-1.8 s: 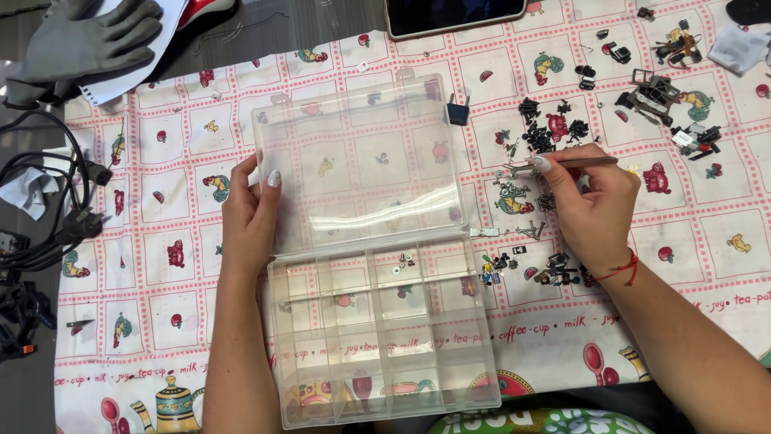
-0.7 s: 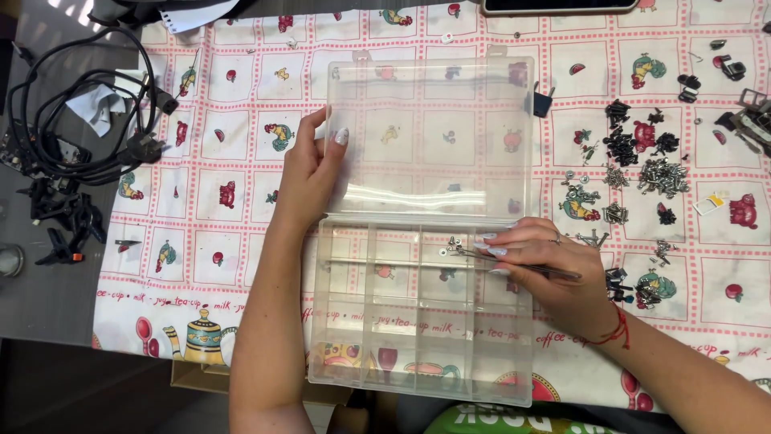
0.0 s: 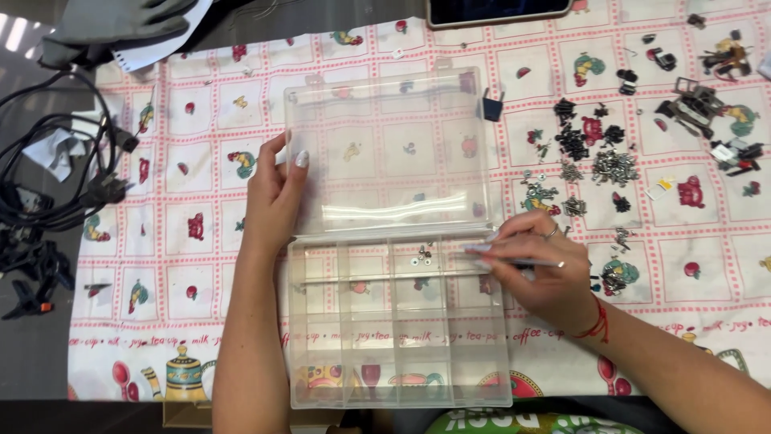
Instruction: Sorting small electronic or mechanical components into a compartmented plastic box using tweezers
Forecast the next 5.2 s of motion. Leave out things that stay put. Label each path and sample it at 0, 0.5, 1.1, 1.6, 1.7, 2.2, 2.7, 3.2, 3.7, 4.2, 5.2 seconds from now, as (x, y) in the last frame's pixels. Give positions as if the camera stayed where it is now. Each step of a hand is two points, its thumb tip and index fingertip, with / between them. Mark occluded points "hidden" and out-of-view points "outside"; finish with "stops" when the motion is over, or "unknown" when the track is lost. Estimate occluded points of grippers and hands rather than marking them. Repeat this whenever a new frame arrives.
metal tweezers: (506, 258) (614, 159) (596, 164) (610, 157) (610, 159) (496, 266) (496, 263) (607, 161) (590, 167) (606, 170) (494, 267)
small metal nut: hidden hidden (540, 175) (546, 167) (542, 153) (431, 258) hidden hidden hidden hidden hidden
small metal nut: hidden hidden hidden hidden hidden hidden hidden hidden (529, 170) (535, 163) (429, 256)
right hand: (481, 260)/(485, 253) (590, 149)/(594, 155) (574, 162)/(581, 162) (591, 151)/(595, 152) (590, 150)/(596, 153) (481, 271)/(486, 268) (473, 271)/(478, 258) (581, 155)/(588, 152) (568, 165)/(571, 164) (580, 162)/(588, 165) (476, 276)/(478, 271)

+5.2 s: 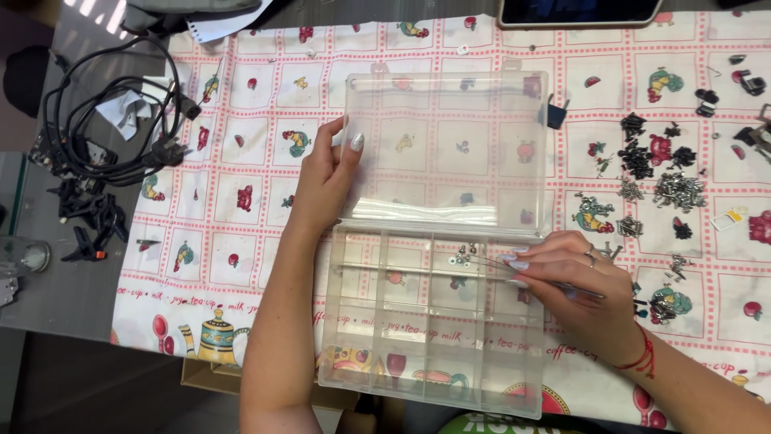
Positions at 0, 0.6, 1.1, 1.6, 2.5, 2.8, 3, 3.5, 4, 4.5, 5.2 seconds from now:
metal tweezers: (540, 276) (676, 203) (669, 179) (652, 184) (552, 263) (550, 267) (549, 266) (552, 265) (667, 195) (664, 179) (670, 179)
small metal nut: hidden hidden (582, 193) (585, 194) (482, 249) (481, 253) (480, 252) hidden hidden hidden hidden
right hand: (519, 283)/(522, 277) (662, 190)/(651, 201) (637, 177)/(650, 172) (631, 183)/(645, 182) (523, 266)/(542, 270) (521, 268)/(537, 271) (521, 266)/(534, 269) (520, 265)/(534, 264) (635, 180)/(655, 187) (640, 176)/(671, 173) (640, 174)/(675, 175)

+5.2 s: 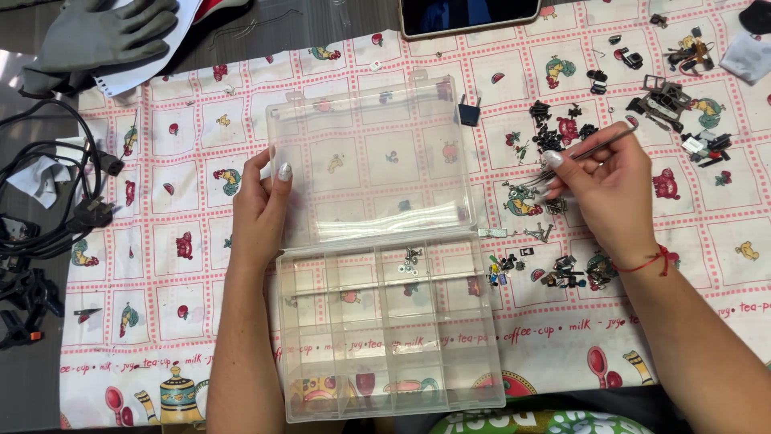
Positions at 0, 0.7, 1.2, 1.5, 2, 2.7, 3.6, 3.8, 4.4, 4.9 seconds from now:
metal tweezers: (579, 158) (501, 259) (485, 263) (486, 261) (597, 165) (589, 149) (580, 152) (576, 155) (558, 165) (568, 165)
small metal nut: (523, 189) (432, 254) (422, 260) (423, 258) hidden hidden hidden hidden hidden hidden
right hand: (553, 157)/(583, 153) (471, 272)/(504, 269) (467, 269)/(493, 274) (466, 269)/(489, 268) (566, 160)/(596, 152) (574, 145)/(587, 142) (564, 145)/(579, 147) (560, 149)/(574, 149) (541, 165)/(554, 162) (541, 162)/(561, 167)

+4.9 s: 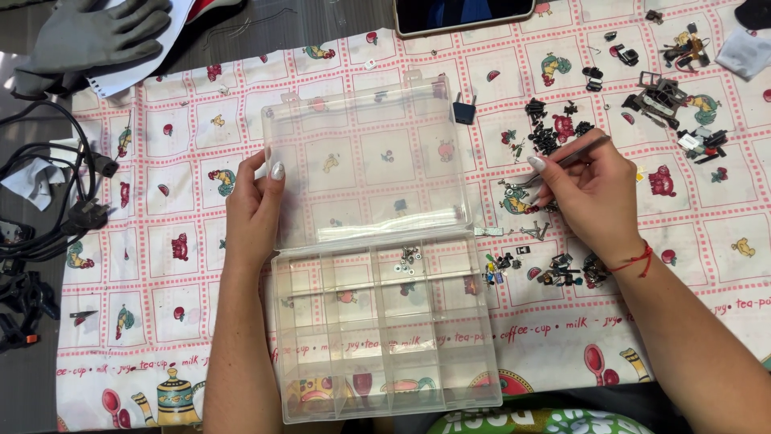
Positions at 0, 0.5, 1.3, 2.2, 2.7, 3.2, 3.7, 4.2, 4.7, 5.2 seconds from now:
metal tweezers: (564, 163) (575, 187) (468, 277) (588, 158) (579, 168) (578, 170) (476, 273) (478, 268) (540, 214) (558, 172)
small metal washer: (518, 187) (477, 218) (406, 271) hidden hidden hidden hidden hidden hidden hidden
small metal nut: hidden hidden hidden (525, 186) (526, 188) (509, 168) (417, 264) hidden hidden hidden
right hand: (536, 161)/(557, 166) (539, 184)/(570, 190) (450, 279)/(464, 284) (560, 161)/(567, 162) (562, 171)/(559, 169) (547, 163)/(559, 167) (452, 277)/(457, 276) (450, 271)/(455, 267) (498, 215)/(511, 210) (538, 176)/(544, 170)

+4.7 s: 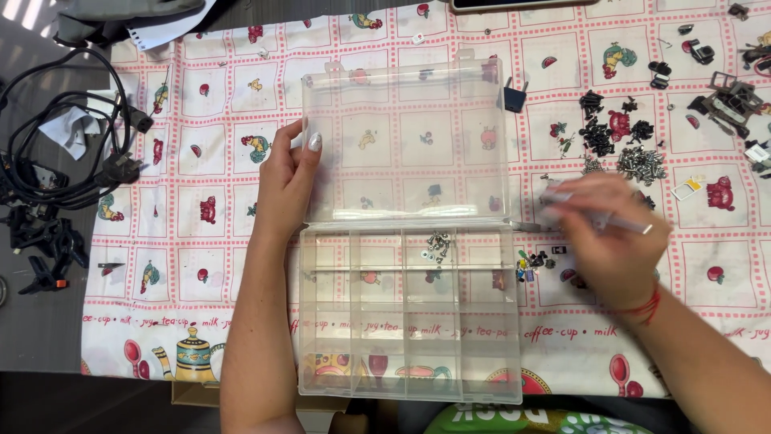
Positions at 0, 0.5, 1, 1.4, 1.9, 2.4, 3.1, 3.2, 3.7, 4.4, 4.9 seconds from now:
metal tweezers: (590, 212) (611, 170) (605, 172) (623, 172) (519, 257) (518, 255) (619, 164) (608, 168) (619, 160) (624, 164) (536, 252)
small metal nut: hidden (543, 176) (543, 176) (546, 175) (449, 248) hidden hidden hidden hidden hidden hidden
small metal nut: hidden hidden hidden hidden hidden hidden (543, 177) (543, 177) (553, 169) (553, 168) (462, 240)
right hand: (542, 209)/(558, 204) (588, 172)/(596, 166) (584, 171)/(592, 168) (594, 164)/(600, 167) (487, 257)/(493, 254) (490, 255)/(492, 253) (592, 159)/(598, 160) (584, 163)/(589, 166) (591, 154)/(598, 157) (594, 156)/(603, 156) (506, 257)/(509, 256)

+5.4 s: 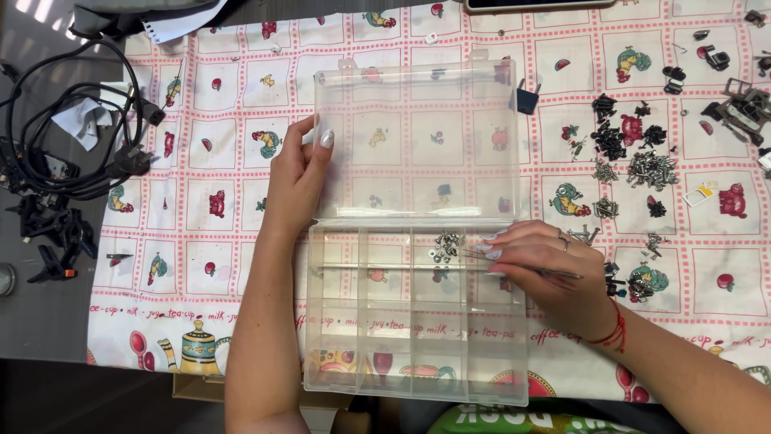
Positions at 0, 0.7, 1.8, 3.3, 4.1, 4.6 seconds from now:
metal tweezers: (520, 263) (660, 176) (566, 237) (638, 180) (652, 163) (650, 165)
small metal washer: (569, 193) (569, 193) (490, 226) hidden hidden hidden
right hand: (491, 267)/(493, 263) (620, 175)/(628, 173) (529, 238)/(531, 240) (593, 189)/(597, 171) (625, 166)/(625, 156) (623, 169)/(623, 158)

